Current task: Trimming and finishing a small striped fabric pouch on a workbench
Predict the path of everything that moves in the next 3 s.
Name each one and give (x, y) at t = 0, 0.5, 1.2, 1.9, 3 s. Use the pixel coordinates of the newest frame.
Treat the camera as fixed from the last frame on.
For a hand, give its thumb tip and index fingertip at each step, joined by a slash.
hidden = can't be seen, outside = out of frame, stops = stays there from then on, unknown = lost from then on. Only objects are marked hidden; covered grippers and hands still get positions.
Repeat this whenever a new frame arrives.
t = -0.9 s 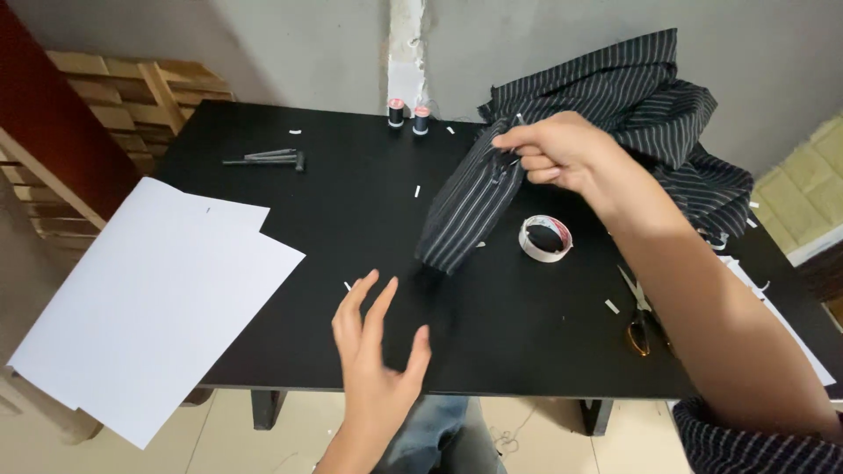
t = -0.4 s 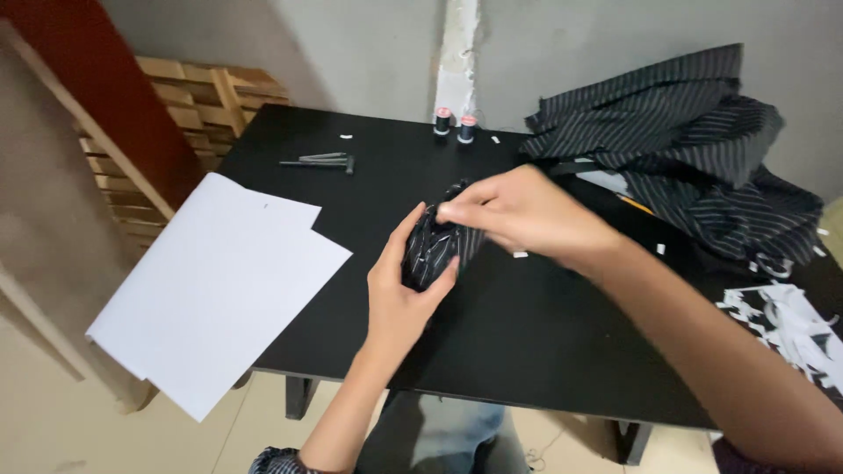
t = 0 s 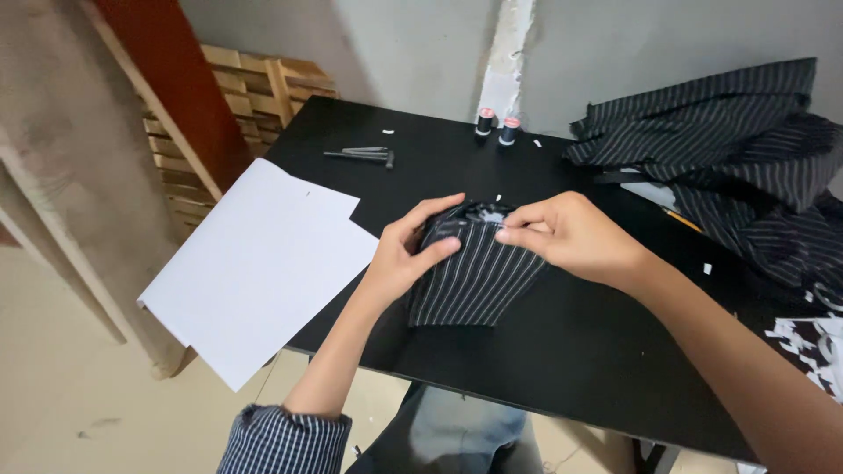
small black pinstriped fabric pouch: (472, 266) (470, 264) (478, 302) (486, 323) (465, 297)
left hand: (464, 249)/(461, 197) (439, 219)/(434, 222) (441, 307)/(431, 311) (453, 354)/(451, 365) (415, 309)/(403, 311)
right hand: (510, 236)/(496, 238) (507, 211)/(492, 211) (537, 310)/(521, 289) (547, 327)/(538, 317) (575, 285)/(566, 283)

